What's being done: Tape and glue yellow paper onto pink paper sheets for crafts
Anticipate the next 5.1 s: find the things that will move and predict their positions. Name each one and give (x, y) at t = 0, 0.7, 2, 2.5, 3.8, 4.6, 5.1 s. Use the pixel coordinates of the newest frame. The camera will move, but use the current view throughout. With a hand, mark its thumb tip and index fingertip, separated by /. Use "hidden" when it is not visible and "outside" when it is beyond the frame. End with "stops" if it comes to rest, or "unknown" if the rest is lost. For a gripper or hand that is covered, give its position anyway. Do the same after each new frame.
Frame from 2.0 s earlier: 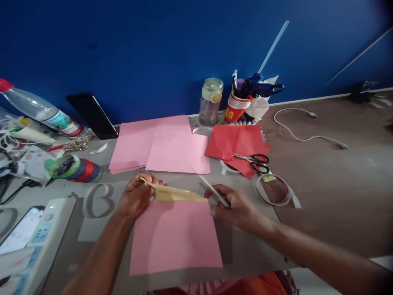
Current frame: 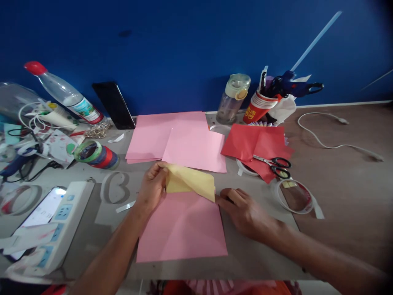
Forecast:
yellow paper sheet: (189, 181) (190, 199) (186, 196) (192, 175) hidden (191, 175) (191, 175)
silver utility knife: (220, 197) (210, 195) (210, 195) (212, 195) (207, 195) (201, 195) (195, 196)
left hand: (170, 167)/(169, 170) (177, 200)/(190, 202) (180, 197)/(184, 195) (188, 172)/(187, 154) unknown
right hand: (227, 204)/(211, 197) (225, 202)/(212, 199) (225, 202)/(211, 197) (221, 201)/(213, 200) (223, 204)/(211, 201) (212, 204)/(207, 205) (205, 206)/(202, 209)

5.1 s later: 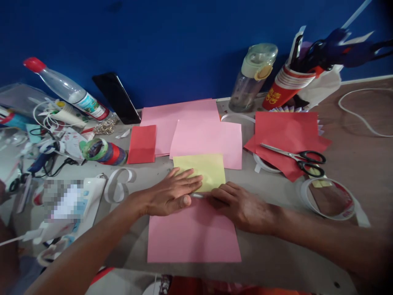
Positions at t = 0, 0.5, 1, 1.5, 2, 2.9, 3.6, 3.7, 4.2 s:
yellow paper sheet: (200, 172) (200, 172) (201, 172) (201, 171) (202, 174) (206, 186) stops
pink paper sheet with taped edge: (194, 229) (194, 229) (194, 229) (194, 229) (194, 229) (197, 242) (201, 244) (201, 243) (207, 242)
silver utility knife: (204, 196) (199, 196) (197, 196) (196, 198) (195, 206) (257, 174) (270, 184) stops
white tape backing strip: (144, 194) (144, 194) (144, 194) (144, 194) (144, 194) (144, 194) (150, 201) (148, 203) (134, 209)
left hand: (192, 203)/(205, 182) (191, 201)/(205, 181) (191, 200)/(205, 181) (191, 199)/(204, 182) (191, 201)/(203, 180) (167, 237)/(167, 218) (174, 224)/(173, 202) (172, 224)/(170, 202) (147, 226)/(137, 205)
right hand: (215, 206)/(212, 209) (210, 205)/(204, 203) (209, 205)/(201, 203) (206, 207)/(198, 204) (210, 213)/(201, 209) (270, 190)/(259, 173) (197, 245)/(186, 225) (198, 248)/(186, 224) (202, 252)/(191, 224)

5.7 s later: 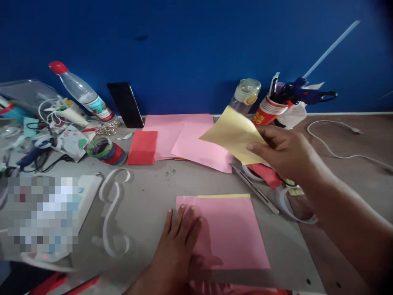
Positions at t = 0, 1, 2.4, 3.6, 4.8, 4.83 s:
yellow paper sheet: (236, 136) (194, 234) (187, 220) (189, 226) stops
left hand: (199, 255)/(203, 220) (184, 217)/(181, 199) (171, 210)/(165, 195) (175, 226)/(167, 211) stops
right hand: (245, 148)/(240, 141) (208, 204)/(208, 184) (213, 221)/(204, 210) (208, 217)/(200, 202) (207, 218)/(199, 197) (207, 218)/(199, 197)

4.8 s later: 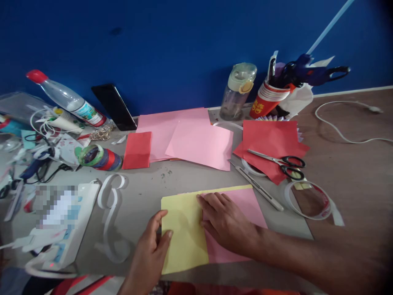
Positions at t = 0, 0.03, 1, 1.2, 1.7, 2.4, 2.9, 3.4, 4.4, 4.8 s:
yellow paper sheet: (184, 233) (184, 233) (182, 231) (184, 233) (189, 230) (187, 229) (184, 230) (185, 231) (187, 247) (185, 245)
pink paper sheet with taped edge: (220, 227) (220, 227) (220, 227) (220, 227) (220, 227) (220, 227) (220, 227) (220, 227) (227, 238) (223, 229)
left hand: (173, 228)/(166, 211) (173, 229)/(166, 211) (170, 224)/(167, 209) (166, 222)/(169, 210) (197, 240)/(192, 204) (186, 229)/(184, 199) (169, 199)/(169, 201) (170, 197)/(173, 201) (182, 212)/(181, 206) (175, 209)/(175, 214)
right hand: (206, 219)/(197, 199) (206, 219)/(197, 199) (204, 217)/(197, 201) (203, 217)/(198, 202) (200, 217)/(195, 200) (198, 225)/(193, 202) (198, 224)/(192, 199) (198, 224)/(192, 199) (207, 214)/(195, 207) (192, 212)/(184, 210)

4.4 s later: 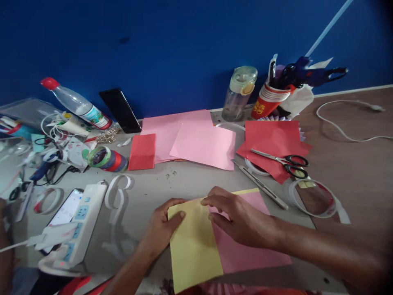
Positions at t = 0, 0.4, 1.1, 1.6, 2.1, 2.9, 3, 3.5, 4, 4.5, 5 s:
yellow paper sheet: (194, 244) (192, 243) (204, 247) (206, 247) (209, 246) (209, 245) (210, 245) (215, 245) (219, 245) (228, 244) (233, 243)
pink paper sheet with taped edge: (233, 236) (229, 227) (238, 221) (240, 223) (239, 223) (236, 224) (236, 224) (236, 228) (238, 228) stops
left hand: (188, 210)/(187, 205) (181, 208)/(180, 213) (196, 222)/(198, 213) (192, 214)/(200, 212) (191, 211)/(196, 212) (190, 209)/(194, 215) (190, 209)/(193, 214) (189, 209)/(192, 214) (188, 209)/(191, 214) (185, 208)/(188, 212) (184, 208)/(186, 213)
right hand: (213, 212)/(200, 206) (197, 210)/(190, 208) (205, 225)/(208, 222) (207, 218)/(199, 221) (207, 216)/(199, 218) (206, 215)/(199, 218) (204, 213)/(199, 217) (205, 214)/(199, 216) (209, 214)/(203, 215) (213, 212)/(209, 210) (216, 209)/(211, 206)

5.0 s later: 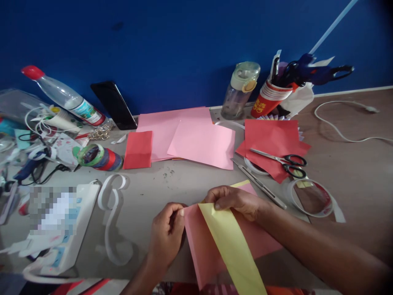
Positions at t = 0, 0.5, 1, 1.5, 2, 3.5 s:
yellow paper sheet: (233, 246) (228, 246) (226, 246) (218, 246) (206, 248) (205, 246)
pink paper sheet with taped edge: (239, 229) (240, 231) (238, 231) (236, 228) (229, 225) (226, 214)
left hand: (182, 209)/(184, 214) (181, 208)/(184, 216) (181, 210)/(185, 217) (186, 214)/(192, 218) (185, 211)/(193, 212) (179, 209)/(185, 212)
right hand: (216, 210)/(210, 207) (218, 212)/(213, 211) (219, 212)/(216, 212) (211, 212)/(209, 212) (208, 222)/(207, 222) (210, 243)/(199, 229)

